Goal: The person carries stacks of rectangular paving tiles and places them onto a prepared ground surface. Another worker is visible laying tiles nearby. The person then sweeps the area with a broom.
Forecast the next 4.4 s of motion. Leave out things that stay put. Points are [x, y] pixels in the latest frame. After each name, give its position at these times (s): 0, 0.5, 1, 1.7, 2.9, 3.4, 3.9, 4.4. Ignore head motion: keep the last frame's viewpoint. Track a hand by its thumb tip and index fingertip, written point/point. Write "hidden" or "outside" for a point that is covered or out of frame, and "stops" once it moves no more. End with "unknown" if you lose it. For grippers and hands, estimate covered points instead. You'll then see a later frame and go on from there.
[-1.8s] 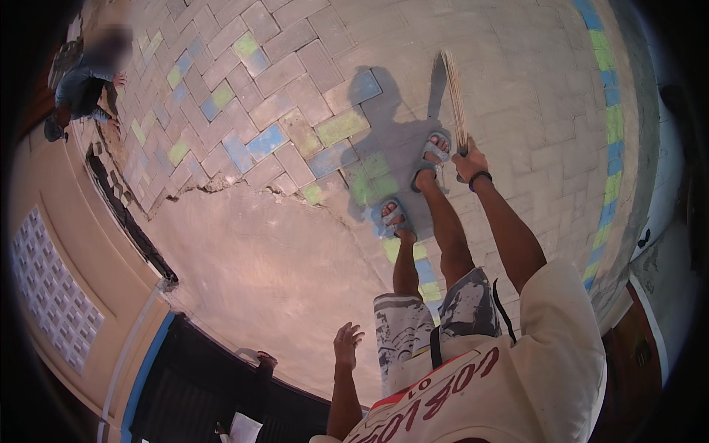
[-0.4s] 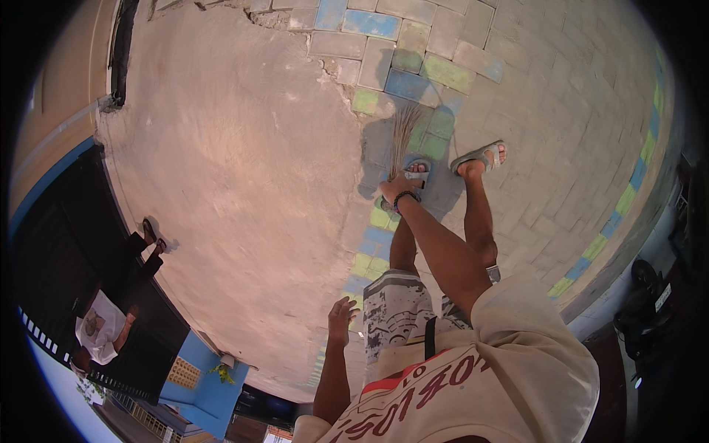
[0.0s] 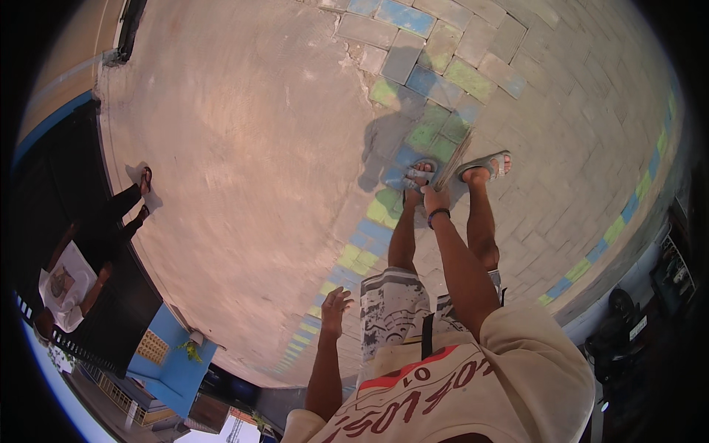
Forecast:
stick broom: [449, 168] [433, 155] [416, 178] [413, 172] [444, 226] [439, 135] [431, 277] [451, 239]
left hand: [341, 294]/[343, 288] [346, 296]/[349, 290] [348, 291]/[350, 286] [352, 297]/[355, 291] [456, 323]/[459, 318] [487, 325]/[489, 317] [518, 330]/[522, 324] [525, 318]/[529, 310]
right hand: [420, 185]/[430, 186] [413, 197]/[429, 185] [409, 216]/[422, 204] [397, 184]/[401, 180] [471, 222]/[470, 211] [477, 146]/[479, 132] [453, 275]/[455, 265] [487, 249]/[484, 236]

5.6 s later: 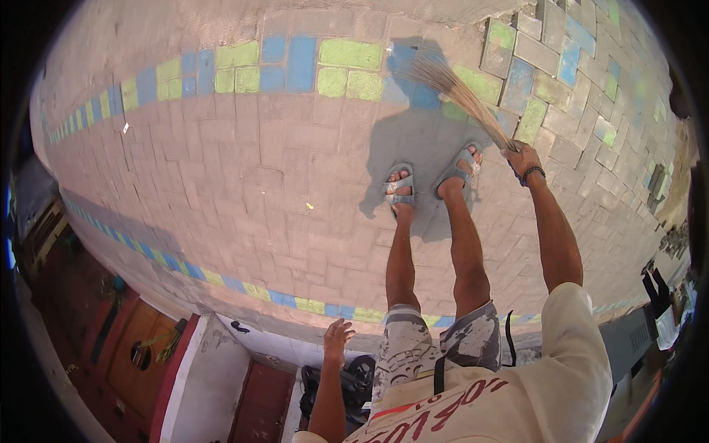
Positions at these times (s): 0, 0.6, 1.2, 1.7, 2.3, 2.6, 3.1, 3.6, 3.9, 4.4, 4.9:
stick broom: [474, 109] [467, 87] [466, 73] [498, 106] [535, 77] [511, 93] [554, 31] [563, 41] [528, 14] [581, 63] outside
left hand: [342, 324]/[344, 319] [350, 315]/[351, 310] [357, 311]/[357, 305] [364, 306]/[364, 300] [373, 328]/[372, 322] [371, 332]/[369, 324] [382, 327]/[382, 320] [350, 227]/[348, 223] [406, 245]/[396, 244] [459, 259]/[449, 258] [397, 286]/[390, 285]
right hand: [507, 151]/[510, 146] [492, 125]/[497, 124] [485, 108]/[490, 108] [531, 151]/[534, 146] [576, 110]/[576, 101] [549, 102]/[548, 97] [582, 50]/[580, 48] [591, 68]/[592, 75] [566, 59]/[561, 64] [598, 98]/[595, 105] outside

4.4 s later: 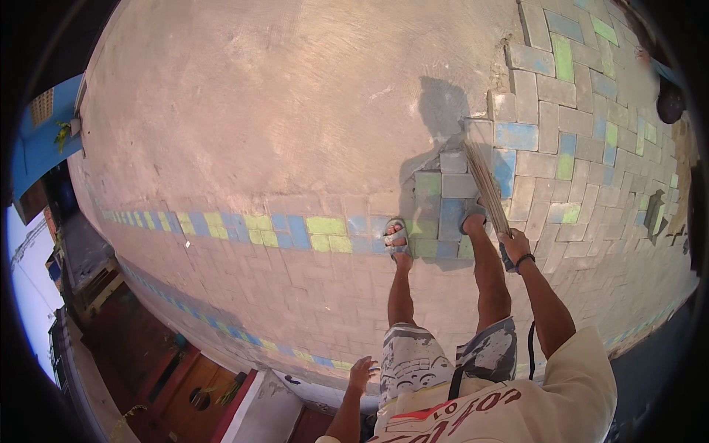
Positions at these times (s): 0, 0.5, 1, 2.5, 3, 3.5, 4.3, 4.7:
stick broom: [490, 199] [328, 145] [426, 180] [530, 334] [523, 344] [554, 352] [629, 359] [651, 342]
left hand: [369, 362]/[371, 358] [351, 367]/[353, 365] [363, 363]/[366, 361] [314, 274]/[316, 263] [326, 261]/[329, 248] [476, 308]/[471, 297] [653, 270]/[648, 261] [639, 343]/[635, 338]
right hand: [500, 236]/[502, 237] [357, 165]/[364, 158] [410, 218]/[418, 216] [511, 348]/[508, 351] [505, 346]/[502, 345] [536, 351]/[532, 349] [610, 360]/[607, 352] [638, 347]/[640, 341]

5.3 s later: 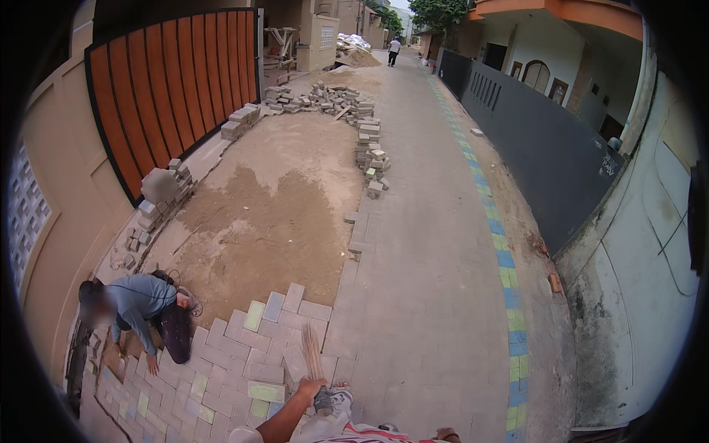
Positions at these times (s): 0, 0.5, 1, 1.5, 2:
stick broom: [315, 363] [351, 277] [356, 214] [337, 171] [354, 150]
left hand: [327, 384]/[322, 383] [360, 286]/[359, 290] [362, 220]/[359, 223] [349, 178]/[336, 180] [397, 167]/[389, 174]
right hand: [435, 429]/[434, 425] [447, 348]/[445, 347] [477, 224]/[476, 222] [452, 221]/[450, 222] [464, 156]/[464, 157]

